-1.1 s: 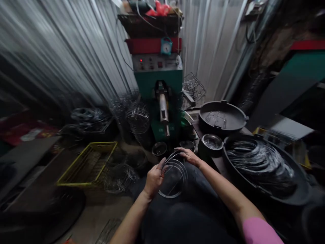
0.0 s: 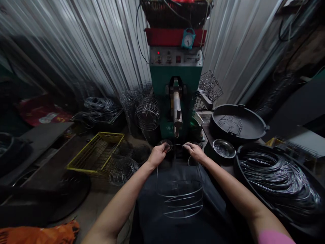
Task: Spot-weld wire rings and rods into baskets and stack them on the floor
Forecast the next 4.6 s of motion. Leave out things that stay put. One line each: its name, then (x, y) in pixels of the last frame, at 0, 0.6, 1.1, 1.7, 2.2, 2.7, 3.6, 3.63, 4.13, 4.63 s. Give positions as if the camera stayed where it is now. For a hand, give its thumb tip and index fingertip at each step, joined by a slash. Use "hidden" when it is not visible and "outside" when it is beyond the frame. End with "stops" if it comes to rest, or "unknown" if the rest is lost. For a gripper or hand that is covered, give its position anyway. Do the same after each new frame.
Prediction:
round wire basket with arched handle: (181, 192) (182, 188) (181, 177) (183, 173) (183, 173) (183, 173) (183, 172) (183, 172) (182, 171) (180, 174)
left hand: (169, 148)/(171, 148) (171, 145)/(173, 145) (170, 140)/(172, 140) stops
right hand: (185, 145)/(183, 148) (183, 144)/(182, 146) (183, 138)/(183, 142) (183, 137)/(183, 140) (183, 137)/(185, 140) (182, 136)/(186, 140) (182, 136)/(185, 140) (182, 136)/(185, 140) (189, 139)/(187, 144) (188, 140)/(187, 145)

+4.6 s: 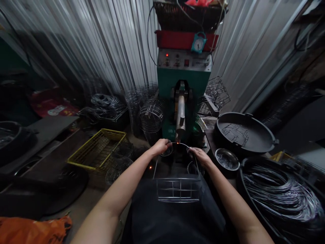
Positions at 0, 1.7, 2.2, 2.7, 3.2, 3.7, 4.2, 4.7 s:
round wire basket with arched handle: (178, 184) (169, 196) (167, 190) (168, 189) (160, 181) (161, 181) (166, 173) (166, 169)
short metal rod: hidden hidden hidden hidden hidden (201, 180) (181, 157) (179, 156)
right hand: (189, 148)/(188, 153) (196, 163)/(192, 163) (225, 165)/(225, 163) (224, 162)/(226, 161) (204, 188)/(204, 189) (201, 181)/(202, 185) (183, 157)/(183, 162) (182, 155)/(183, 161)

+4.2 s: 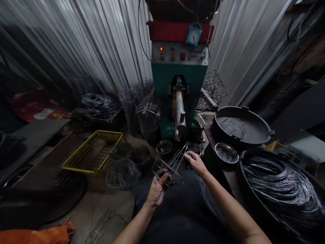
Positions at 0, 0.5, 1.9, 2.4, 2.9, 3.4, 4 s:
round wire basket with arched handle: (169, 171) (168, 167) (170, 158) (169, 158) (169, 157) (165, 155) (170, 163)
short metal rod: (182, 154) (180, 153) (181, 143) (180, 141) hidden hidden hidden
left hand: (168, 175)/(166, 171) (168, 170)/(167, 167) (169, 154)/(167, 153) (169, 153)/(167, 152) (168, 152)/(166, 151) (164, 148)/(162, 147) (166, 154)/(165, 155)
right hand: (185, 154)/(185, 159) (184, 153)/(184, 158) (182, 141)/(183, 144) (187, 140)/(184, 138) (185, 140)/(183, 140) (182, 138)/(181, 137) (186, 172)/(182, 165)

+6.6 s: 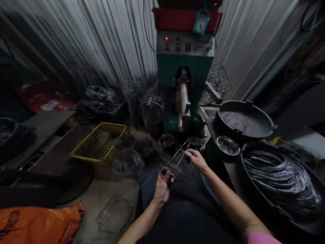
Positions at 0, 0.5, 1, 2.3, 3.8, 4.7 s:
round wire basket with arched handle: (173, 169) (171, 174) (179, 173) (171, 144) stops
short metal rod: (182, 152) (179, 159) (181, 157) (184, 133) hidden hidden
left hand: (170, 172)/(168, 169) (167, 174)/(162, 166) (181, 161)/(178, 159) (183, 137)/(181, 135) (167, 138)/(159, 133) (170, 142)/(168, 144)
right hand: (184, 152)/(185, 157) (181, 160)/(183, 165) (183, 155)/(184, 161) (186, 132)/(184, 136) (178, 148)/(173, 149) (176, 145)/(172, 150)

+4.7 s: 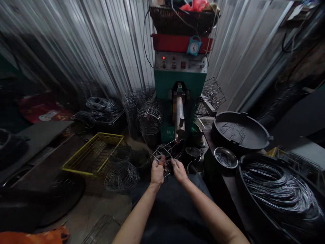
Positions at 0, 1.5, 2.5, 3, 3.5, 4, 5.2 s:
round wire basket without handle: (122, 176) (122, 176) (122, 176) (120, 173) (116, 168) (168, 186) (175, 192)

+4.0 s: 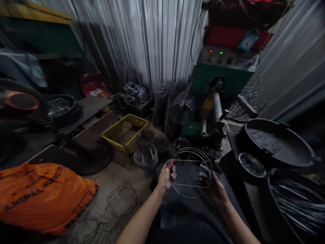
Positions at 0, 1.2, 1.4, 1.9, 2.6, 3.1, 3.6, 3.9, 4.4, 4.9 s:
round wire basket without handle: (190, 173) (197, 181) (198, 180) (196, 173) (190, 160) (192, 169) (184, 164) (186, 162) (184, 169) (190, 149)
U-shaped wire handle: hidden hidden hidden hidden (212, 160) (205, 168) (223, 155) (223, 149) (213, 158) (211, 152)
thin wire ring: hidden hidden hidden hidden hidden hidden (206, 184) (194, 191) stops
left hand: (173, 160)/(173, 161) (213, 180)/(204, 171) (214, 177)/(206, 169) (207, 165)/(202, 162) (188, 150)/(196, 151) (205, 165)/(201, 160) (196, 165)/(191, 160) (198, 160)/(194, 156) (193, 165)/(191, 163) (202, 151)/(200, 149)
right hand: (212, 171)/(203, 166) outside unknown

